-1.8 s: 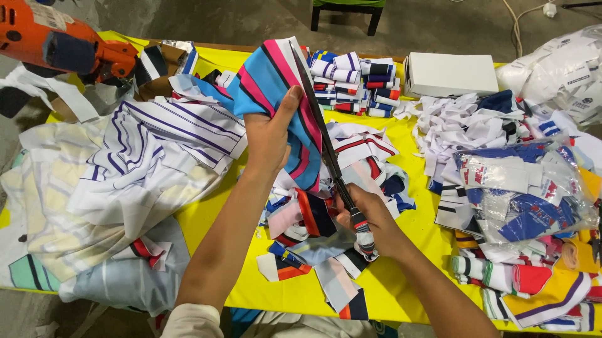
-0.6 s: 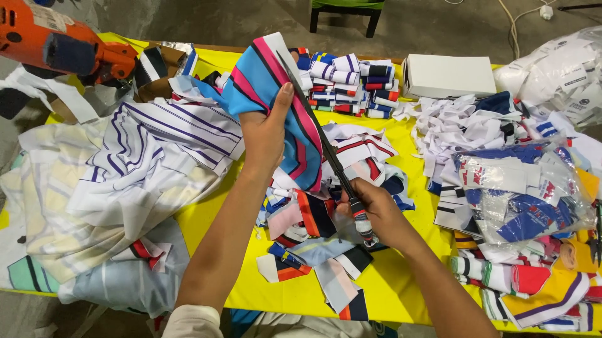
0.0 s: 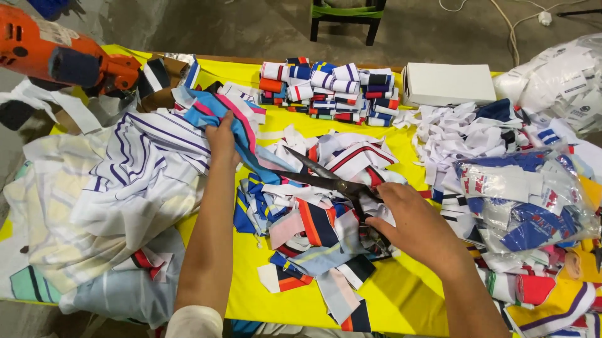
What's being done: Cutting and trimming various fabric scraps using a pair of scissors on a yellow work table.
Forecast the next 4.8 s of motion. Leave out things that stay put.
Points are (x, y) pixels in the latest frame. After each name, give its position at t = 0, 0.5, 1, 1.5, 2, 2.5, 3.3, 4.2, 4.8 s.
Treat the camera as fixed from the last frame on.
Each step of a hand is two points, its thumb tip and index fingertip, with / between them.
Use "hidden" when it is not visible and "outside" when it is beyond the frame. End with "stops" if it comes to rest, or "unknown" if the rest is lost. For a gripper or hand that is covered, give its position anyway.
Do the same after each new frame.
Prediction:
large black scissors with cloth-wrapped handles: (343, 187) (339, 185) (339, 185) (339, 185) (339, 185) (339, 185) (358, 208) (353, 206) (363, 213)
blue fabric with pink and black stripes: (235, 127) (237, 131) (244, 124) (290, 111) (258, 119) (272, 145) (273, 138) (252, 143) (256, 138)
left hand: (232, 113)/(221, 114) (238, 109)/(227, 111) (247, 108)/(240, 105) (297, 120)/(288, 86) (198, 82)/(207, 69) (237, 106)/(225, 112) (280, 139)/(266, 157) (262, 154)/(253, 135) (253, 148)/(244, 150)

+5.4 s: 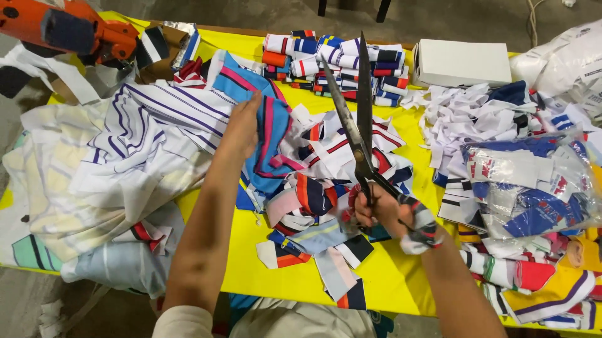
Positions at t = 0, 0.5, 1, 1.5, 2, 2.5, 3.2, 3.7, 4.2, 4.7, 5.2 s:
large black scissors with cloth-wrapped handles: (363, 161) (362, 160) (350, 151) (344, 166) (338, 170) (331, 169) (341, 157) (317, 150) stops
blue fabric with pink and black stripes: (263, 117) (270, 111) (271, 108) (274, 106) (261, 98) (265, 92) (287, 90) (275, 85) (276, 81) (276, 86) (272, 92)
left hand: (259, 94)/(264, 110) (294, 106)/(294, 101) (270, 79)/(265, 71) (285, 84)/(271, 60) (270, 67)/(255, 45) (279, 71)/(265, 50) (318, 83)/(300, 63) (306, 76)/(287, 60) (312, 85)/(290, 63) (306, 79)/(291, 69) (282, 65)/(272, 50)
right hand: (405, 210)/(360, 204) (344, 216)/(349, 199) (364, 185)/(341, 189) (356, 213)/(342, 206) (347, 231)/(339, 215) (342, 229)/(337, 214) (343, 213)/(333, 202) (322, 199)/(317, 190) (328, 202)/(317, 187) (324, 203)/(317, 191) (321, 210)/(320, 195)

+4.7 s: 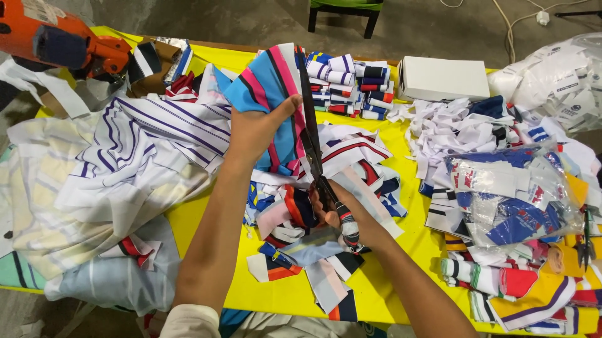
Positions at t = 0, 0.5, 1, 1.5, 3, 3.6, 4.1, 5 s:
large black scissors with cloth-wrapped handles: (315, 164) (311, 165) (314, 163) (318, 163) (318, 165) (319, 166) (319, 164) (328, 164)
blue fabric with pink and black stripes: (270, 101) (266, 107) (268, 108) (270, 98) (261, 96) (258, 94) (257, 92) (275, 91)
left hand: (299, 95)/(284, 85) (275, 82)/(266, 67) (275, 80)/(258, 66) (283, 87)/(258, 66) (277, 81)/(254, 55) (277, 79)/(247, 52) (277, 81)/(247, 55) (309, 102)/(286, 67)
right hand: (317, 215)/(310, 203) (314, 222)/(313, 207) (319, 215)/(315, 206) (323, 219)/(318, 209) (314, 213)/(321, 213) (315, 210)/(323, 209) (316, 208)/(324, 211) (322, 214)/(329, 211)

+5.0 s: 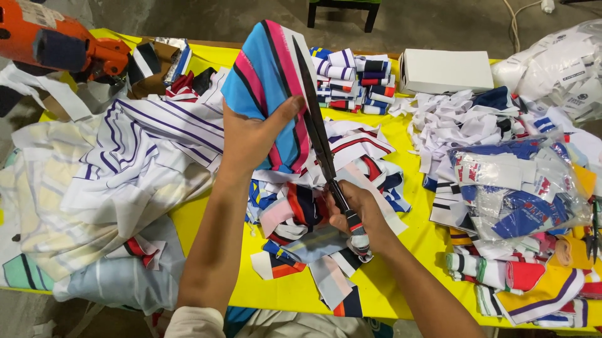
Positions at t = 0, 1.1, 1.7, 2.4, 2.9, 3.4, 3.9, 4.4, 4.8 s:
large black scissors with cloth-wrapped handles: (326, 161) (332, 161) (331, 159) (339, 197) (320, 206) stops
blue fabric with pink and black stripes: (270, 89) (285, 92) (282, 90) (215, 89) (303, 107) (283, 128) (272, 118) (331, 160) (320, 155)
left hand: (304, 99)/(281, 65) (313, 114)/(290, 75) (314, 112)/(289, 66) (180, 52)/(197, 35) (292, 86)/(303, 80) (209, 62)/(224, 63) (182, 71)/(203, 65) (192, 64)/(238, 89) (317, 132)/(300, 180)
right hand: (322, 212)/(329, 209) (325, 204)/(335, 207) (325, 202)/(338, 209) (370, 234)/(362, 200) (316, 137)/(323, 117) (330, 162)/(342, 169) (368, 134)/(368, 136) (364, 129)/(357, 134) (353, 126)/(350, 125)

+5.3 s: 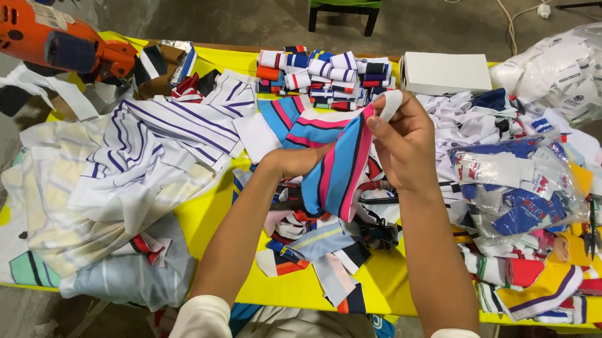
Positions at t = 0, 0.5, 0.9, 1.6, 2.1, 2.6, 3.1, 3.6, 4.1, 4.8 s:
large black scissors with cloth-wrapped handles: (362, 211) (362, 211) (362, 211) (362, 211) (362, 211) (362, 211) (327, 199) (328, 198) (331, 195) (335, 201)
blue fabric with pink and black stripes: (334, 155) (334, 113) (321, 115) (334, 139) (332, 121) (316, 125) (278, 110) (269, 104) (266, 103) (261, 102)
left hand: (345, 132)/(349, 141) (308, 102)/(322, 69) (313, 95)/(283, 102) (345, 110)/(332, 128) (335, 105)/(342, 100) (301, 103)/(306, 99) (265, 79)/(264, 75) (251, 65)/(245, 65) (245, 61)/(242, 64) (240, 61)/(239, 63)
right hand: (368, 119)/(376, 107) (382, 111)/(379, 104) (377, 114)/(368, 119) (359, 114)/(360, 108) (354, 123)/(364, 121) (364, 117)/(374, 108) (364, 226)/(358, 195) (379, 227)/(367, 185) (382, 222)/(362, 188) (376, 227)/(366, 214)

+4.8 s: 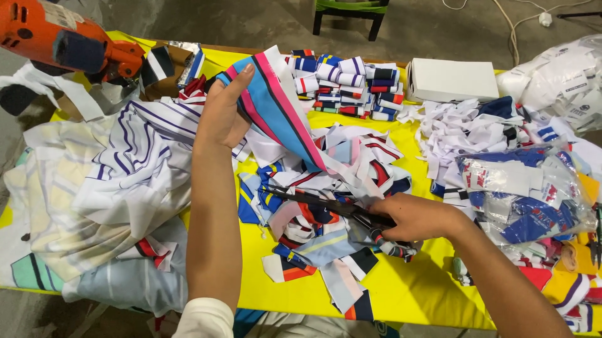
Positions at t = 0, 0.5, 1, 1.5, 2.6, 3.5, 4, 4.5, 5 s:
large black scissors with cloth-wrapped handles: (342, 208) (353, 189) (347, 172) (333, 166) (337, 164) (340, 168) (339, 171) (339, 166) (342, 170)
blue fabric with pink and black stripes: (270, 108) (261, 101) (262, 104) (272, 90) (296, 105) (288, 97) (286, 95) (287, 94) (299, 98)
left hand: (251, 67)/(248, 68) (237, 61)/(227, 67) (254, 67)/(243, 56) (291, 84)/(275, 60) (329, 100)/(305, 82) (308, 87)/(294, 70) (300, 81)/(284, 61) (307, 88)/(290, 68) (332, 100)/(310, 81)
right hand: (384, 236)/(372, 222) (403, 248)/(374, 211) (402, 227)/(351, 206) (353, 185)/(336, 197) (334, 212)/(329, 196) (333, 216)/(335, 206) (338, 230)/(332, 198) (334, 219)/(337, 200) (346, 214)/(333, 198)

